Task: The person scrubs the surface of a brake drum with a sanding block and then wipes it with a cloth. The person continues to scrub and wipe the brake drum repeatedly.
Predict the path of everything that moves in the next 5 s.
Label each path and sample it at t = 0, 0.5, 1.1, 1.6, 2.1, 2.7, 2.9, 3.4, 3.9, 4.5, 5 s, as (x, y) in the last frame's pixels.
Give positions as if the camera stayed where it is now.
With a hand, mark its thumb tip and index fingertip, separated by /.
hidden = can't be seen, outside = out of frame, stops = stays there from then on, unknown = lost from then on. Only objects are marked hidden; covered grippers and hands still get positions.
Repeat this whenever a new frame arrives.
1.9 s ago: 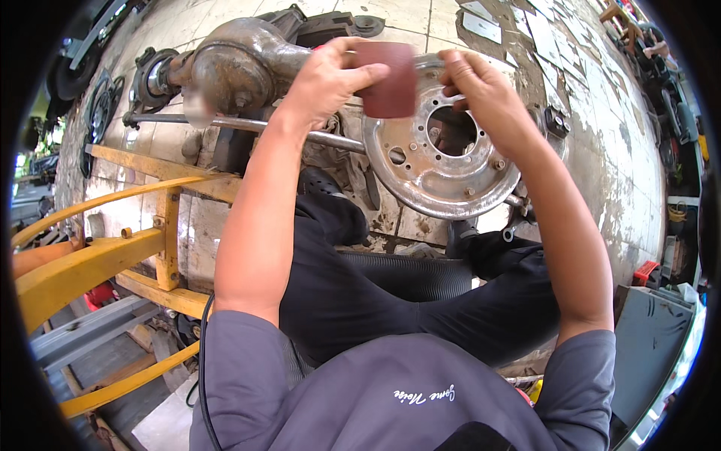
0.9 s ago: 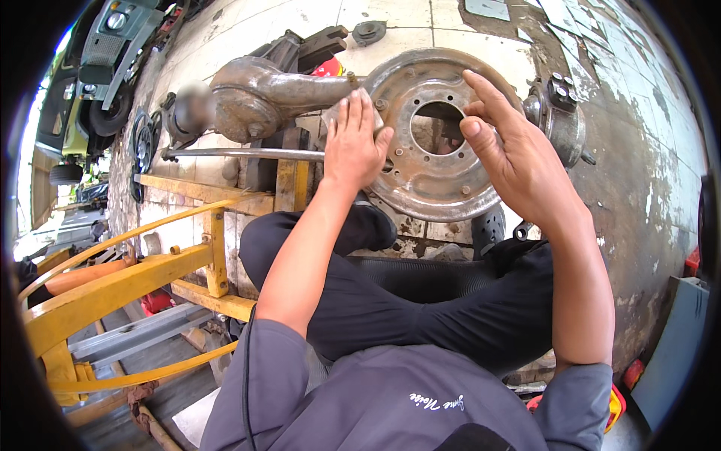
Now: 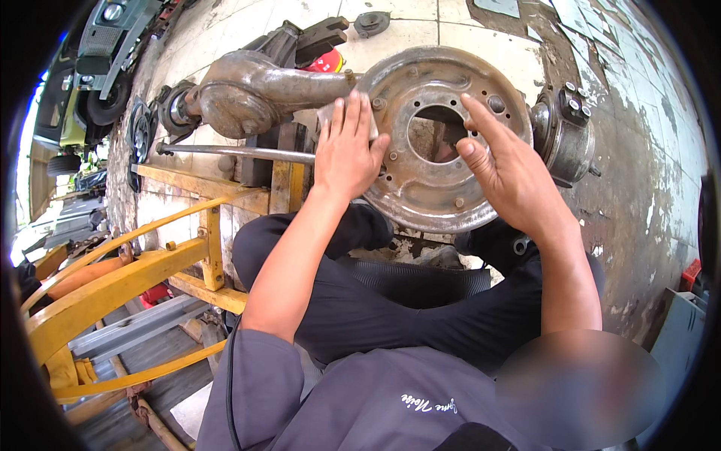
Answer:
red sandpaper piece: (347, 118) (347, 122) (347, 127) (344, 109) (351, 126) (346, 113) (353, 124) (347, 112) (350, 129) (345, 121) (329, 116)
right hand: (461, 143)/(472, 102) (462, 136)/(473, 94) (458, 136)/(470, 94) (454, 136)/(469, 89) (460, 138)/(473, 93) (458, 135)/(471, 90) (462, 131)/(476, 84) (458, 137)/(472, 89) (459, 136)/(473, 89) (456, 140)/(470, 94) (453, 137)/(466, 93)

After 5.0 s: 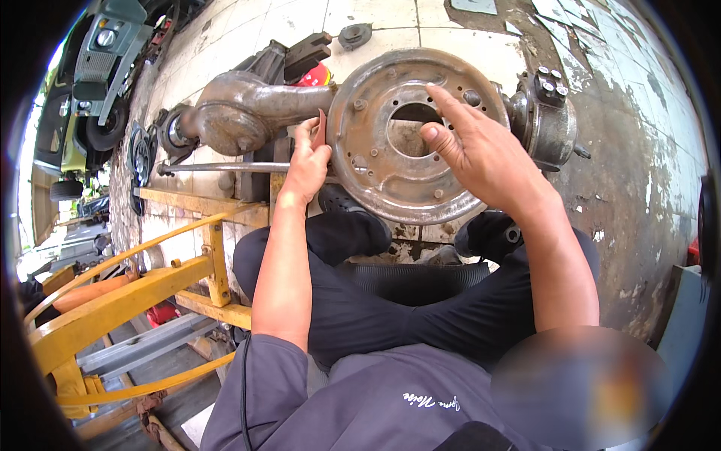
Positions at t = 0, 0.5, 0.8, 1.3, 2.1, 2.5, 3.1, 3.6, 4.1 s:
red sandpaper piece: (320, 127) (329, 124) (334, 115) (339, 110) (344, 122) (343, 108) (352, 122) (343, 116) (347, 126)
left hand: (328, 146)/(323, 119) (338, 142)/(329, 122) (360, 138)/(333, 109) (362, 131)/(339, 103) (370, 135)/(337, 108) (369, 123)/(334, 101) (386, 132)/(346, 108) (384, 118)/(345, 98) (390, 123)/(346, 104)
right hand: (427, 132)/(440, 91) (427, 132)/(441, 89) (427, 135)/(440, 92) (424, 141)/(437, 101) (427, 142)/(438, 96) (426, 146)/(435, 101) (452, 135)/(467, 107) (443, 142)/(458, 114) (450, 141)/(464, 111)

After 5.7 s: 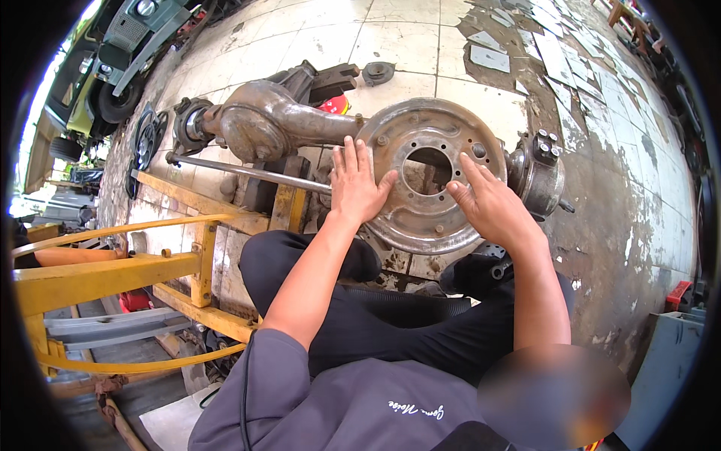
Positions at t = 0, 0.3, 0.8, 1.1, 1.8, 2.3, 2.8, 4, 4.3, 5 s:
red sandpaper piece: (355, 160) (351, 134) (355, 134) (355, 134) (351, 132) (346, 135) (350, 135) (349, 124) stops
left hand: (392, 168)/(351, 137) (385, 149)/(354, 119) (396, 158)/(366, 126) (397, 154)/(364, 122) (389, 160)/(358, 128) (388, 164)/(355, 126) (393, 162)/(360, 130) (386, 146)/(354, 114) (386, 153)/(357, 119) (388, 150)/(358, 119)
right hand: (449, 182)/(466, 155) (445, 181)/(457, 151) (454, 176)/(466, 148) (445, 180)/(459, 151) (440, 187)/(458, 158) (432, 190)/(450, 160) (441, 187)/(459, 161) (435, 188)/(453, 158) stops

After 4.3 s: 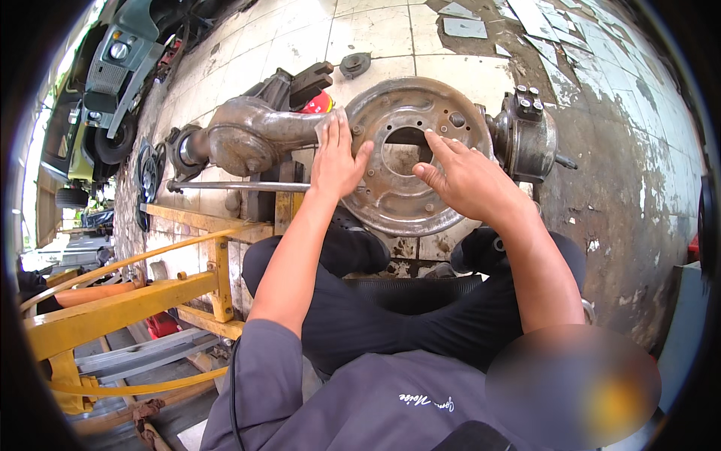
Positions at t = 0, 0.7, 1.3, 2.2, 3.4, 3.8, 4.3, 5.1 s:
red sandpaper piece: (331, 125) (334, 125) (332, 136) (332, 147) (326, 144) (328, 149) (314, 149) (285, 226)
left hand: (371, 145)/(339, 117) (373, 142)/(340, 117) (367, 156)/(338, 130) (375, 169)/(340, 143) (370, 158)/(341, 138) (369, 159)/(340, 141) (312, 152)/(303, 135) (273, 229)/(275, 222)
right hand: (417, 170)/(435, 136) (414, 172)/(433, 140) (413, 172)/(432, 140) (415, 179)/(433, 145) (415, 179)/(432, 145) (413, 182)/(430, 148) (418, 174)/(435, 140) (460, 160)/(467, 133)

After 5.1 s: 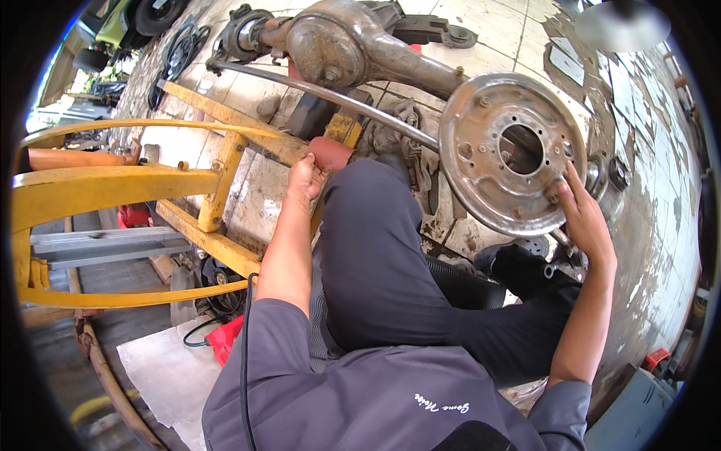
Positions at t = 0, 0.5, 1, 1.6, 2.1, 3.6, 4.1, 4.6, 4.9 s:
red sandpaper piece: (329, 153) (331, 137) stops
dirty beige cloth: (400, 141) (400, 141) (416, 126) (362, 119) (329, 125) (380, 26) (471, 103) (475, 104) (465, 96)
wire brush: hidden hidden hidden (411, 166) (411, 166) (614, 120) (627, 158) (643, 184) (621, 222)
left hand: (312, 150)/(316, 145) (394, 151)/(382, 142) (424, 150)/(419, 155) (343, 139)/(344, 131) (276, 126)/(280, 117) outside (461, 125)/(444, 96) (450, 126)/(438, 110) (456, 107)/(438, 92)
right hand: (563, 184)/(570, 164) (575, 174)/(580, 153) (578, 175)/(586, 153) (579, 169)/(587, 143) (584, 179)/(592, 154) (621, 165)/(624, 162) (634, 180)/(633, 186) (643, 198)/(645, 207) (631, 218)/(639, 227)

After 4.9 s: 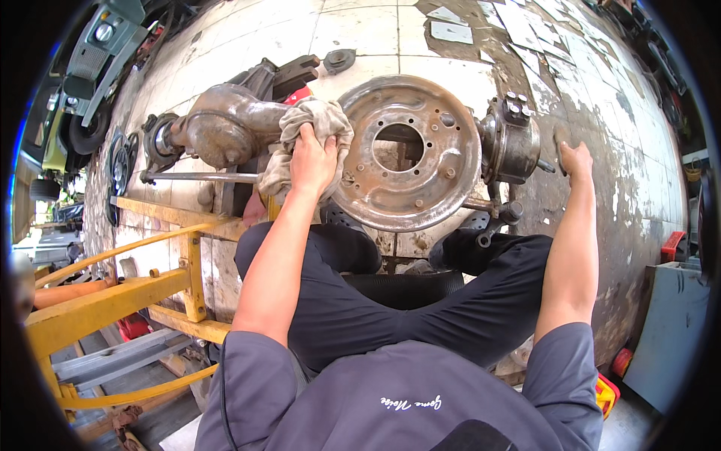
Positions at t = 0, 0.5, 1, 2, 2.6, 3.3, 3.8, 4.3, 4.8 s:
round metal brake drum plate: (401, 152) (397, 154) (398, 155) (396, 154) (399, 151) (399, 122) (360, 99) (394, 144) (398, 144)
dirty beige cloth: (309, 139) (306, 130) (317, 107) (306, 147) (309, 142) (229, 124) (234, 123) (275, 121) (293, 118)
left hand: (332, 139)/(312, 134) (330, 118)/(310, 115) (360, 86)/(347, 72) (333, 162)/(328, 143) (281, 115)/(282, 113) (163, 136)/(167, 136) (180, 119)/(186, 113) (236, 94)/(240, 89) (284, 93)/(283, 88)
right hand: (564, 142)/(579, 144) (453, 139)/(452, 113) (457, 139)/(455, 114) (453, 137)/(449, 111) (463, 145)/(482, 141) (458, 92)/(455, 92) (400, 136)/(383, 102) (403, 205)/(384, 186) (401, 209)/(377, 185)

